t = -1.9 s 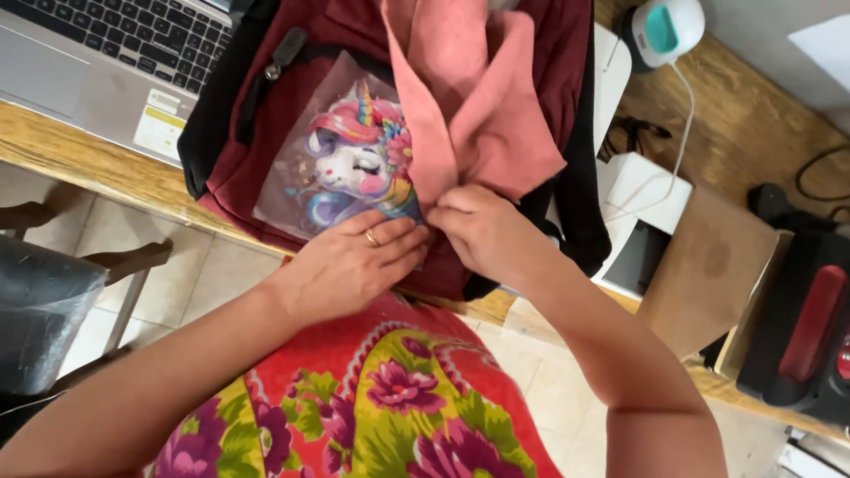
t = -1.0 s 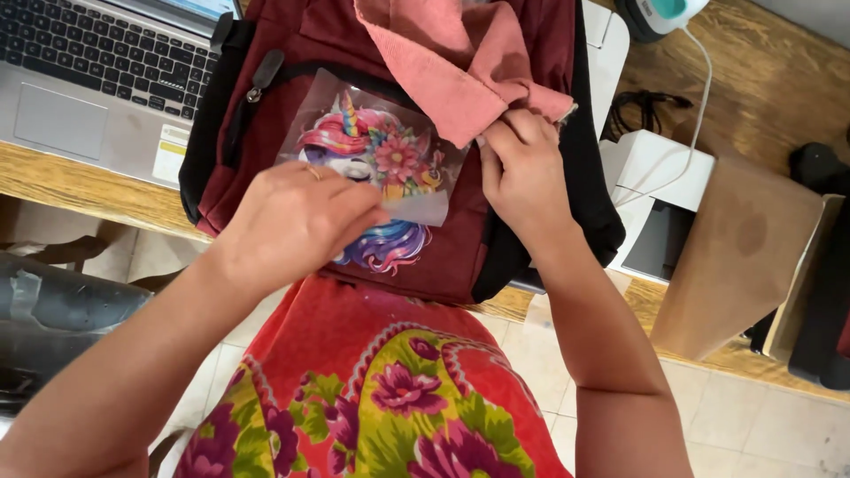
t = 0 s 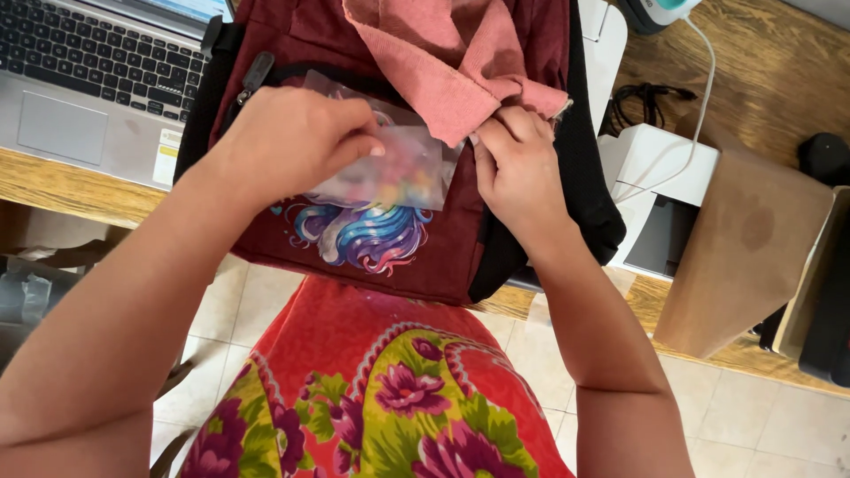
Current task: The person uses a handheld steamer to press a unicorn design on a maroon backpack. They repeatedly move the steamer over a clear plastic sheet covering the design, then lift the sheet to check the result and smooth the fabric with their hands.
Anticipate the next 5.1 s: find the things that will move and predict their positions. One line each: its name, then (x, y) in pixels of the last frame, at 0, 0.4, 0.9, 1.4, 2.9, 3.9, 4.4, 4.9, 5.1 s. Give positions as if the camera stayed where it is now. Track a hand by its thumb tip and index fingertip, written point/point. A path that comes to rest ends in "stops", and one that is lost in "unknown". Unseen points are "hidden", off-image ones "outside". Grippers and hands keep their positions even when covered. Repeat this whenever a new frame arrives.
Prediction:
pink cloth: (449, 61) (451, 46) (448, 26) stops
clear plastic transfer sheet: (385, 157) (390, 158) (398, 159) (408, 155) (365, 141) (372, 131) (359, 122) stops
left hand: (373, 145)/(357, 135) (384, 133)/(365, 119) (399, 122)/(377, 110) (412, 115)/(390, 102) (379, 288)/(378, 227) (407, 304)/(398, 224) (420, 197)/(434, 196) (436, 202)/(437, 200) (432, 199)/(436, 195)
right hand: (475, 133)/(471, 127) (495, 128)/(476, 106) (512, 103)/(499, 86) (387, 260)/(376, 214) (410, 127)/(419, 119) (414, 115)/(415, 97) (412, 109)/(424, 103) stops

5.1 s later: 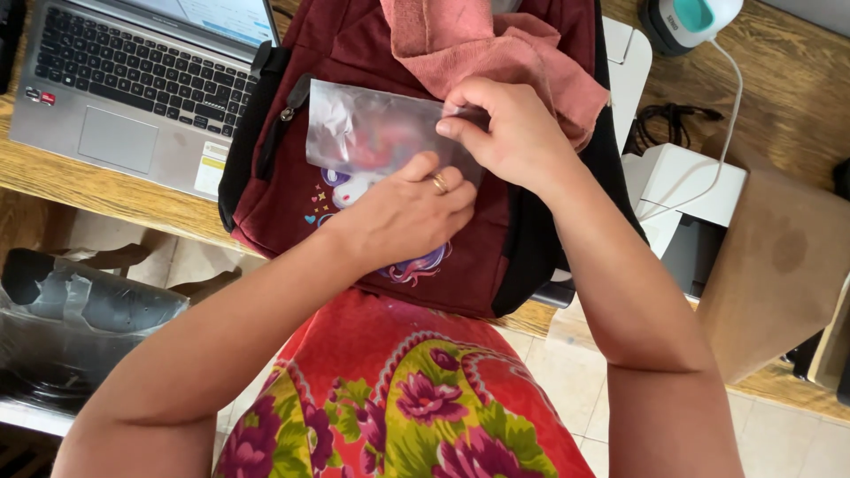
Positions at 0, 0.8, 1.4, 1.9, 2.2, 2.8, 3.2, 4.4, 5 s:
clear plastic transfer sheet: (389, 135) (392, 141) (392, 140) (398, 136) (399, 133) (403, 122) (404, 114) (410, 106) (414, 101)
left hand: (457, 210)/(460, 206) (450, 233)/(443, 220) (395, 218)/(398, 201) (347, 248)/(336, 211) (349, 248)/(334, 212) (348, 247)/(334, 213) (347, 247)/(335, 215) (389, 295)/(390, 236) (389, 295)/(391, 236)
right hand: (440, 126)/(450, 123) (438, 127)/(447, 123) (440, 127)/(448, 121) (446, 121)/(449, 104) (448, 114)/(453, 100) (460, 100)/(464, 88) (464, 94)/(475, 93) (473, 81)/(480, 77) (480, 73)/(487, 74)

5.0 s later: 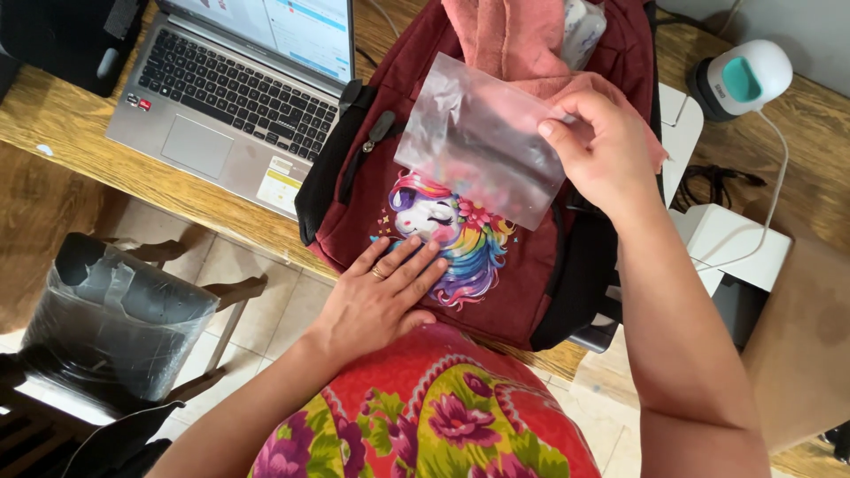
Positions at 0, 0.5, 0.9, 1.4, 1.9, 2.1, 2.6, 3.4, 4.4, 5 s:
pink cloth: (538, 64) (538, 64) (538, 64) (538, 64) (538, 64) (538, 64) (538, 64) (538, 64) (523, 72) (517, 93)
clear plastic transfer sheet: (483, 141) (483, 138) (484, 132) (486, 133) (488, 128) (491, 124) (493, 119) (496, 115) (441, 219) (436, 213)
left hand: (436, 316)/(445, 260) (437, 316)/(445, 260) (437, 315)/(445, 260) (437, 314)/(446, 260) (438, 315)/(445, 261) (437, 315)/(446, 261) (438, 315)/(446, 261) (439, 316)/(446, 261) (439, 285)/(463, 260) (465, 309)/(501, 258)
right hand: (547, 123)/(554, 125) (549, 119)/(556, 116) (552, 114)/(559, 110) (551, 113)/(558, 113) (555, 107)/(564, 104) (556, 104)/(564, 100) (566, 95)/(571, 91) (567, 92)/(573, 89) (562, 118)/(567, 85) (648, 181)/(645, 180)

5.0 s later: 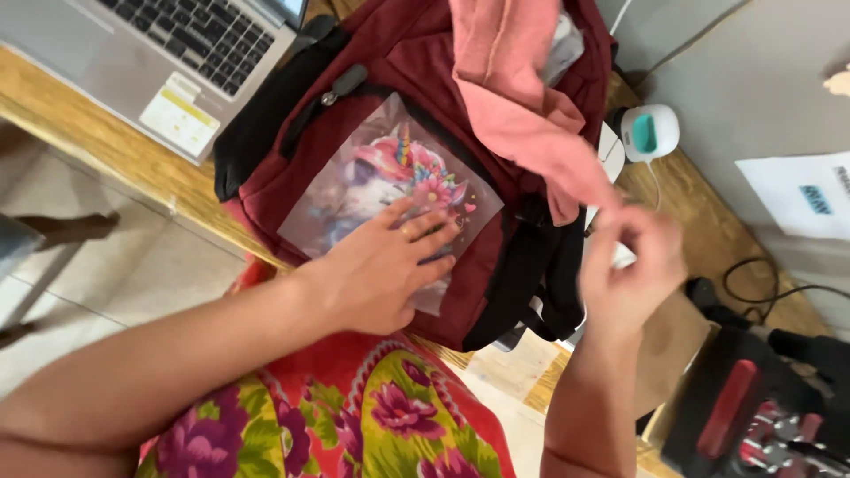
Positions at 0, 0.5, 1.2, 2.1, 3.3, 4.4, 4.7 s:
pink cloth: (518, 100) (504, 115) (512, 115) (515, 122) (520, 145) (527, 94) (529, 79)
clear plastic transfer sheet: (392, 199) (385, 204) (387, 197) (383, 201) (394, 194) (386, 214) (386, 219)
left hand: (406, 307)/(451, 259) (413, 305)/(451, 256) (415, 311)/(451, 255) (425, 291)/(450, 260) (426, 227)/(433, 230) (455, 247)/(473, 221) (433, 245)/(452, 224)
right hand: (602, 215)/(601, 213) (466, 214)/(458, 205) (468, 208)/(464, 203) (525, 207)/(518, 205) (575, 209)/(565, 204) unknown

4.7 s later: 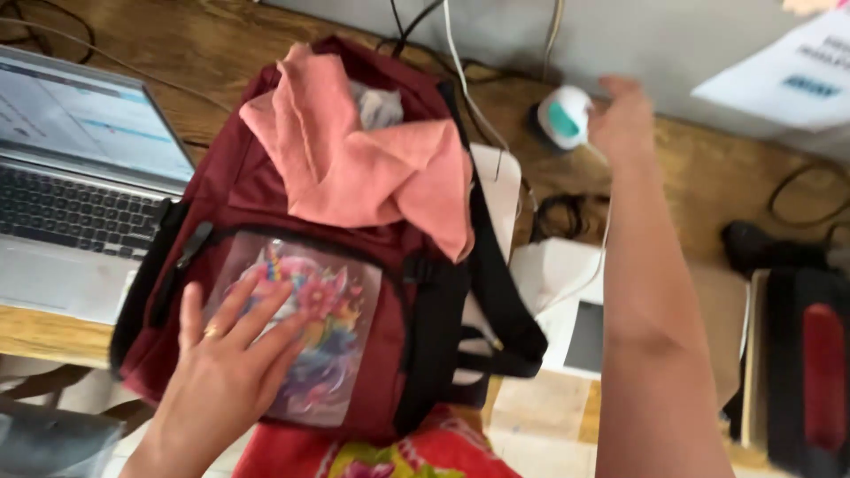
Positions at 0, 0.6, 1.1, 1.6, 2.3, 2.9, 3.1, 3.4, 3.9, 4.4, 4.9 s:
white and teal handheld steamer: (564, 118) (588, 104) (299, 284) (292, 288) (297, 286) (301, 295) (293, 291) (290, 291) (291, 286) (296, 273) (272, 274)
left hand: (295, 345)/(305, 318) (178, 381)/(151, 351) (161, 360)/(160, 335) (150, 354)/(156, 328) (158, 349)/(168, 323) (153, 355)/(161, 328) (154, 354)/(164, 328) (154, 354)/(162, 326) (146, 356)/(156, 330) (158, 349)/(161, 329) (164, 347)/(167, 326)
right hand: (592, 103)/(605, 74) (580, 105)/(609, 64) (288, 288)/(297, 244) (284, 285)/(291, 248) (289, 282)/(294, 246) (289, 287)/(297, 251) (283, 286)/(293, 248) (280, 283)/(290, 247) (271, 276)/(289, 236) (274, 265)/(289, 223) (256, 267)/(268, 227)

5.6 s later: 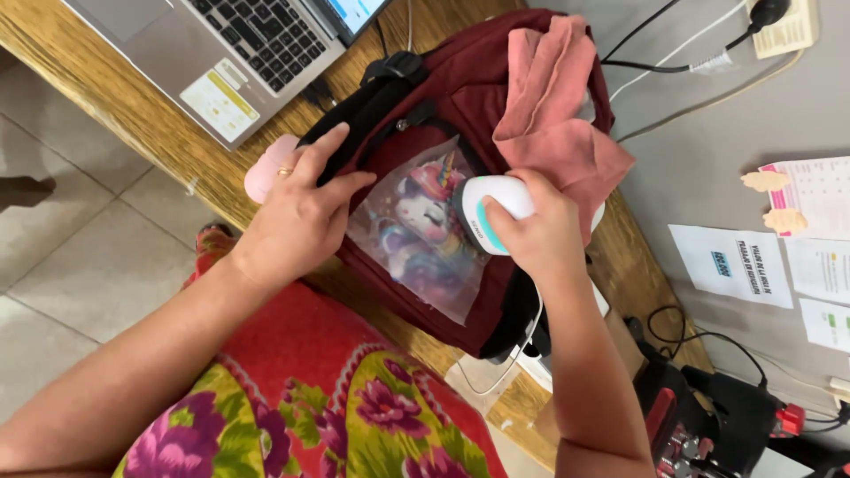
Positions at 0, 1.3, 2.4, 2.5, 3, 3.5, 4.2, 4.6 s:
clear plastic transfer sheet: (425, 230) (425, 230) (425, 230) (425, 230) (433, 232) (434, 233) (442, 247) (457, 251)
white and teal handheld steamer: (497, 212) (512, 224) (720, 211) (674, 203) (608, 190) (678, 193) stops
left hand: (347, 195)/(374, 178) (346, 190)/(372, 174) (356, 248)/(378, 220) (355, 248)/(372, 218) (409, 205)/(395, 174) (430, 169)/(427, 166) (438, 192)/(437, 191) (461, 223)/(457, 224)
right hand: (487, 202)/(509, 176) (489, 217)/(514, 191) (718, 191)/(741, 195) (668, 182)/(685, 186) (602, 177)/(618, 167) (649, 162)/(673, 145) (580, 175)/(594, 155) (567, 172)/(577, 152)

